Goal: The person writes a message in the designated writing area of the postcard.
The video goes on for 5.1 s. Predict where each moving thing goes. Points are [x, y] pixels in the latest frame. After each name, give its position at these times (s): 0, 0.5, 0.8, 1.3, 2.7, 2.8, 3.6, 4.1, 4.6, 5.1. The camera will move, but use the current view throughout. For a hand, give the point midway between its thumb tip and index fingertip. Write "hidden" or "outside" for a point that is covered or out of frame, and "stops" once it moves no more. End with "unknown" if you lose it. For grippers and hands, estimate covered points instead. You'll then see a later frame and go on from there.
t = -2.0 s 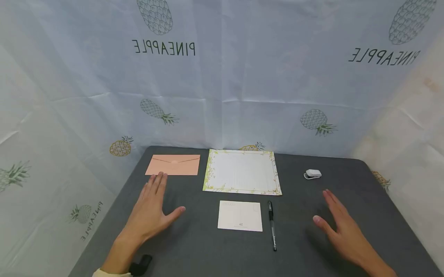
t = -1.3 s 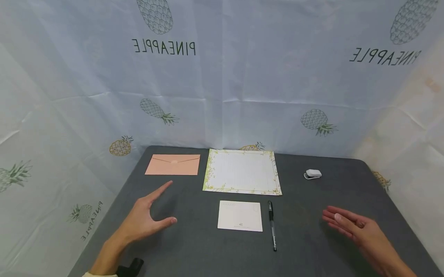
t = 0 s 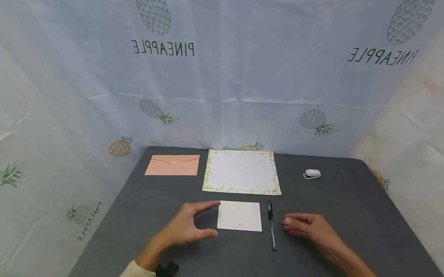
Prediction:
clear pen with black grip: [272, 227] [272, 227] [272, 227] [273, 227] [259, 228] [260, 228] [263, 231] [264, 232] [284, 227] [305, 222]
black pen cap: [270, 207] [270, 207] [270, 207] [265, 205] [236, 227] [236, 226] [235, 228] [237, 228] [221, 219] [207, 210]
left hand: [218, 221] [228, 225] [234, 227] [237, 228] [240, 230] [239, 229] [244, 233] [245, 236] unknown
right hand: [287, 221] [275, 227] [272, 228] [273, 227] [259, 233] [260, 232] [248, 232] [250, 236] unknown

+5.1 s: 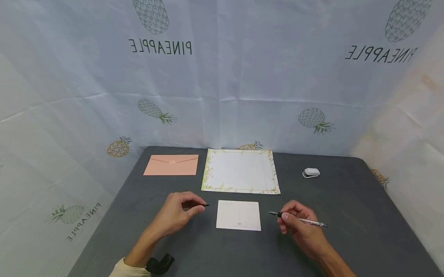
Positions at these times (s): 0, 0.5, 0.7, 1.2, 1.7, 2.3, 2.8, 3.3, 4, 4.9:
clear pen with black grip: [298, 219] [296, 217] [295, 216] [292, 216] [291, 217] [293, 217] [289, 211] [282, 204] [266, 199] [255, 205]
black pen cap: [203, 205] [199, 199] [197, 198] [194, 199] [193, 203] hidden hidden [188, 204] stops
small white postcard: [239, 215] [239, 215] [239, 215] [239, 215] [239, 215] [239, 215] [239, 215] [239, 215] [249, 215] [247, 214]
left hand: [204, 211] [200, 204] [198, 202] [193, 204] [192, 205] [191, 197] [211, 204] [221, 218] [235, 220] [231, 219]
right hand: [284, 219] [282, 215] [280, 214] [279, 214] [278, 216] [279, 216] [275, 210] [268, 203] [251, 198] [242, 206]

